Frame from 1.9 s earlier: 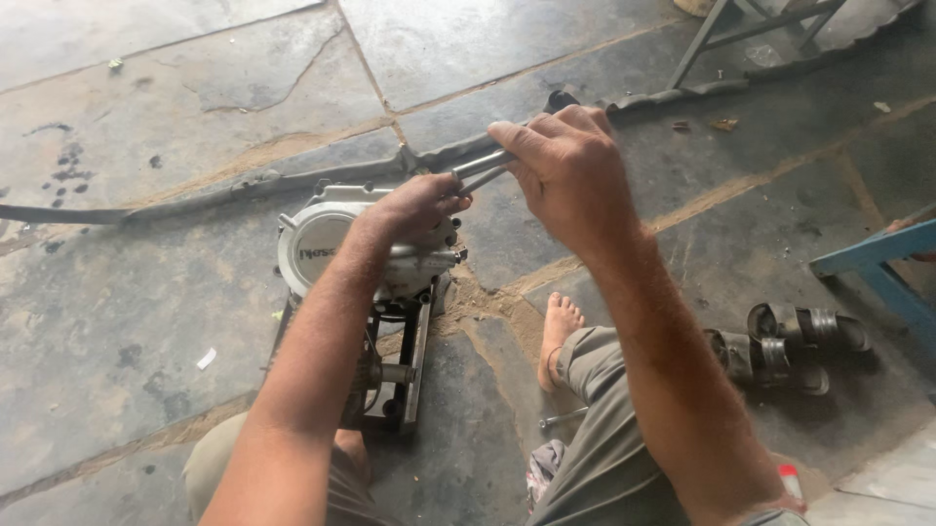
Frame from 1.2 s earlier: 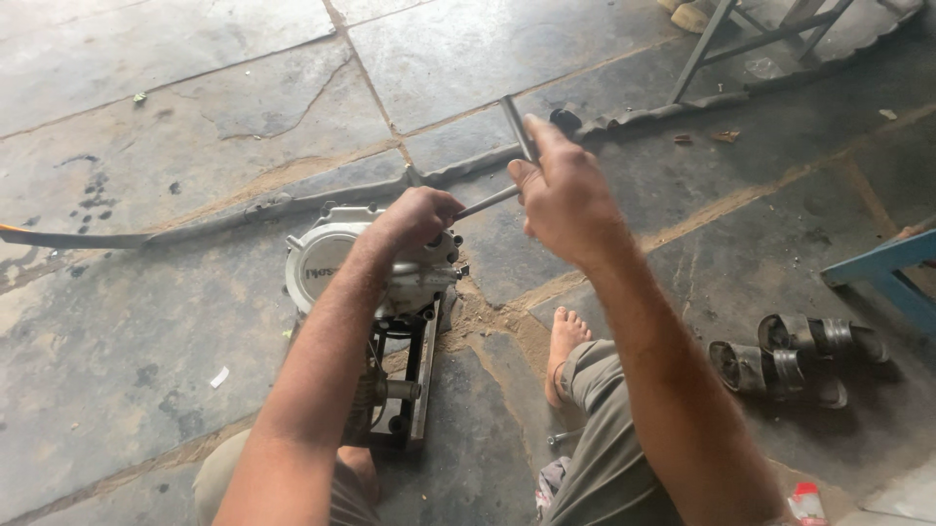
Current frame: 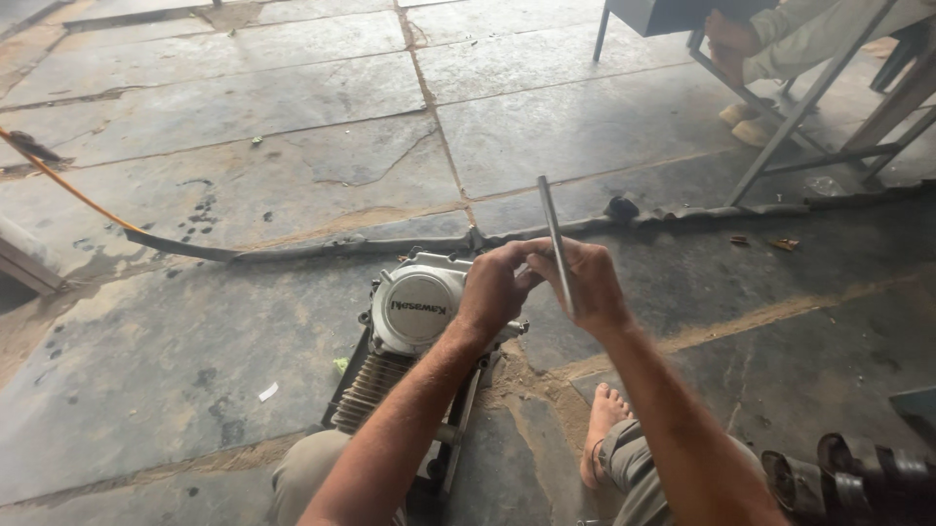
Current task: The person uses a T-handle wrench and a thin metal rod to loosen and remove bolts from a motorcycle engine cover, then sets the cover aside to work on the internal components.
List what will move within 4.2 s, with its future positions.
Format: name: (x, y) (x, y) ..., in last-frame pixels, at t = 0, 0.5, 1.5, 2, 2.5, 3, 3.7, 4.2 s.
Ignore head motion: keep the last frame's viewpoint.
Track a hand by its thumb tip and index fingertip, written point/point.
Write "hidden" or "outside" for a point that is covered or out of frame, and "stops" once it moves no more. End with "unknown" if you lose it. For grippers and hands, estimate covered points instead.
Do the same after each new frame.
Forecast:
left hand: (544, 267)/(542, 246) (533, 254)/(530, 255) (543, 261)/(529, 266) (548, 265)/(533, 268) (550, 269)/(547, 267) (552, 273)/(550, 267) (561, 274)/(557, 273) (551, 267)/(550, 276)
right hand: (528, 258)/(520, 248) (522, 258)/(518, 243) (519, 255)/(528, 252) (526, 255)/(529, 253) (545, 264)/(546, 260) (551, 266)/(548, 259) (538, 266)/(550, 262) (536, 262)/(545, 257)

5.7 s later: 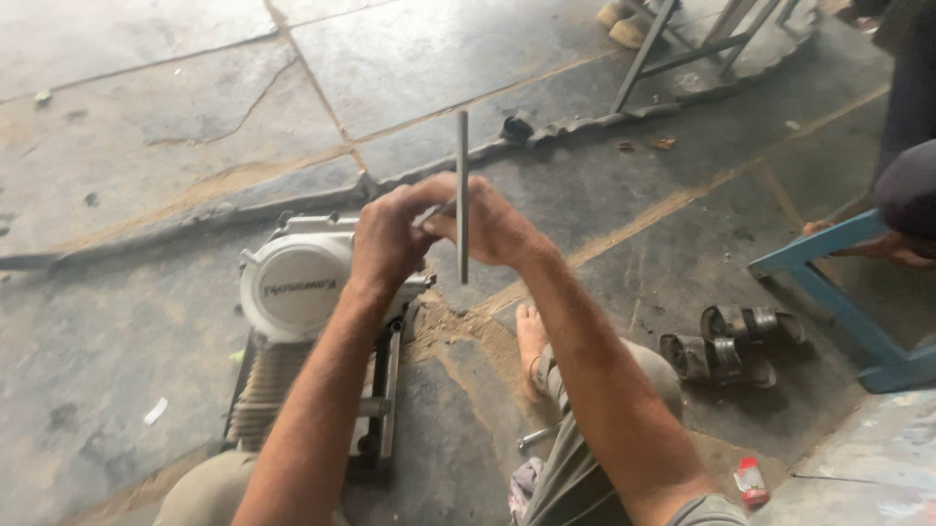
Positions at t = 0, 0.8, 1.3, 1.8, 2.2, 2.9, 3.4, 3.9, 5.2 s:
steel T-handle wrench: (456, 203) (455, 200) (443, 207) (431, 192) (425, 193) (434, 197) (435, 190) (434, 182) (424, 181)
left hand: (447, 220)/(436, 199) (454, 213)/(450, 215) (442, 215)/(433, 197) (433, 207)/(428, 206) (432, 211)/(433, 200) (441, 214)/(429, 212) (430, 213)/(429, 190) (449, 225)/(439, 231) (440, 212)/(440, 218)
right hand: (421, 223)/(406, 202) (500, 227)/(458, 161) (445, 246)/(443, 219) (395, 192)/(399, 210) (412, 178)/(430, 132) (423, 162)/(421, 127) (406, 154)/(438, 166) (405, 158)/(449, 174) (416, 207)/(369, 151)

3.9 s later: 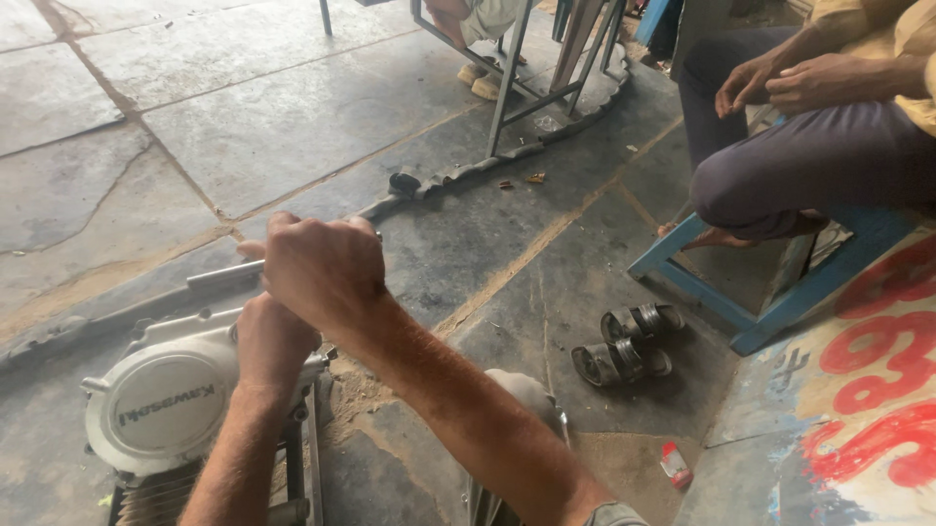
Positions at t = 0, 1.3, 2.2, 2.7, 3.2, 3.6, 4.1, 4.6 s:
steel T-handle wrench: (287, 263) (269, 268) (279, 253) (205, 237) (251, 224) (262, 228) (272, 221) (244, 248)
left hand: (317, 301)/(308, 309) (303, 290)/(305, 297) (297, 293)/(301, 294) (231, 266)/(234, 281) (225, 296)/(222, 273) (231, 297)/(239, 276) (231, 299)/(238, 278) (245, 285)/(237, 285)
right hand: (240, 250)/(297, 255) (247, 306)/(182, 256) (234, 252)/(205, 219) (186, 285)/(162, 239) (212, 252)/(215, 250) (226, 252)/(224, 249) (238, 246)/(231, 238) (183, 274)/(211, 268)

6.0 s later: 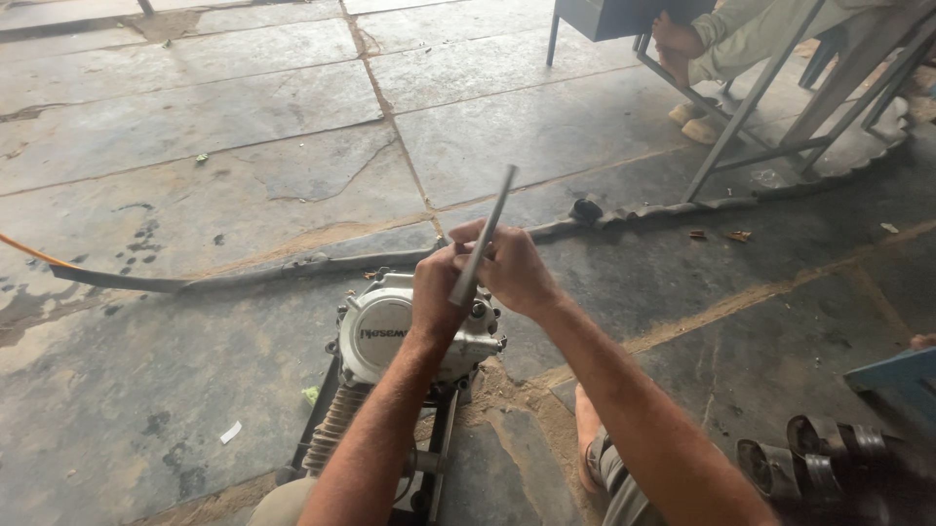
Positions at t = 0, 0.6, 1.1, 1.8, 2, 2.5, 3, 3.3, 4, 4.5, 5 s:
steel T-handle wrench: (481, 241) (441, 234) (469, 240) (478, 239) (471, 232) (452, 227) (489, 241) (497, 253) (495, 253) (472, 273) (479, 264)
left hand: (474, 254)/(476, 266) (471, 259)/(476, 249) (478, 254)/(476, 274) (471, 270)/(480, 267) (482, 252)/(466, 263) (466, 244)/(468, 256) (483, 259)/(481, 268) (483, 263)/(479, 266) (488, 277)/(487, 261) (483, 265)/(482, 266) (480, 265)/(479, 262)
right hand: (454, 253)/(456, 232) (455, 256)/(462, 241) (456, 247)/(469, 241) (454, 246)/(466, 240) (462, 260)/(455, 247) (454, 246)/(470, 237) (455, 250)/(475, 252) (469, 268)/(459, 258) (474, 264)/(472, 259) (472, 283)/(462, 272) (458, 282)/(456, 241)

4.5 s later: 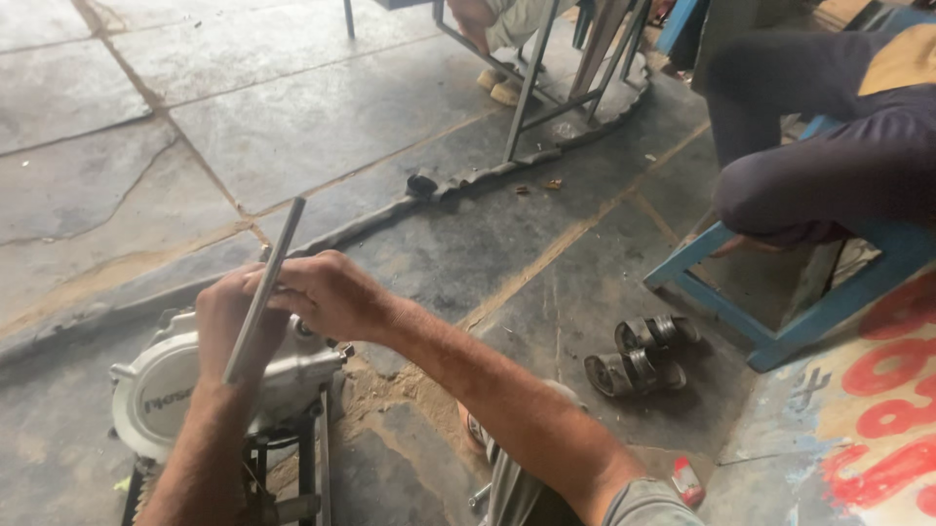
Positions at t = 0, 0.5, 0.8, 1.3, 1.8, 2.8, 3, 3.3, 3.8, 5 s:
steel T-handle wrench: (266, 291) (270, 278) (264, 269) (269, 263) (279, 250) (269, 253) (261, 241) (253, 236) (241, 246) (221, 272)
left hand: (281, 276)/(282, 277) (274, 278)/(273, 275) (280, 270)/(260, 278) (261, 269)/(268, 272) (280, 266)/(273, 279) (278, 269)/(285, 283) (269, 263)/(279, 276) (271, 261)/(277, 271) (263, 276)/(253, 279) (235, 285)/(228, 282)
right hand: (264, 304)/(246, 294) (244, 307)/(227, 260) (248, 274)/(243, 273) (227, 305)/(218, 253) (258, 279)/(256, 264) (245, 273)/(195, 238) (225, 268)/(184, 208) (230, 260)/(196, 182) (216, 266)/(172, 198) (191, 272)/(161, 287)

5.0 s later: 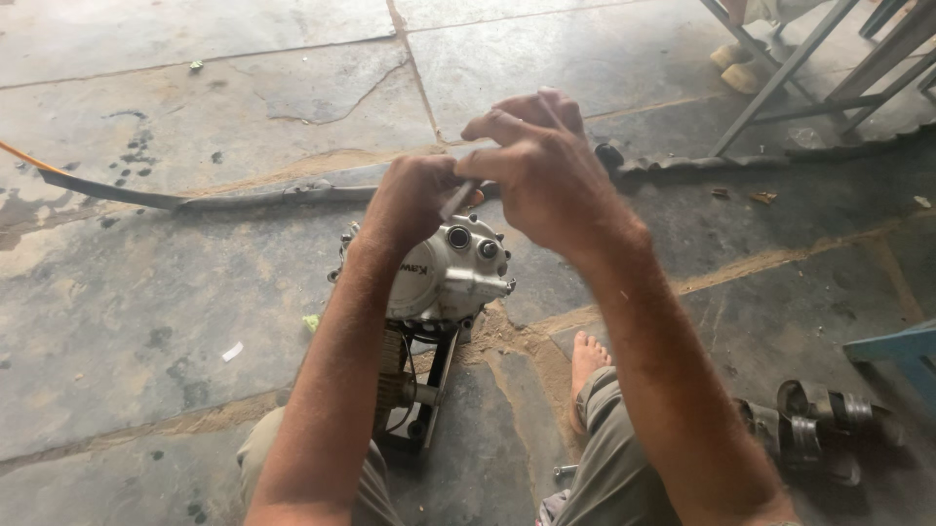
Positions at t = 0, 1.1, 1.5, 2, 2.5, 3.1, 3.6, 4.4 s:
steel T-handle wrench: (483, 174) (484, 166) (476, 171) (466, 171) (465, 156) (494, 151) (476, 141) (462, 152)
left hand: (479, 190)/(473, 187) (485, 178)/(471, 189) (496, 174)/(472, 183) (497, 177)/(469, 188) (484, 188)/(457, 194) (492, 177)/(472, 184) (492, 178)/(469, 202) (484, 156)/(472, 169)
right hand: (475, 164)/(455, 169) (496, 180)/(466, 97) (535, 136)/(462, 102) (550, 153)/(497, 106) (510, 151)/(507, 85) (521, 235)/(508, 157) (474, 280)/(444, 179) (537, 183)/(520, 107)

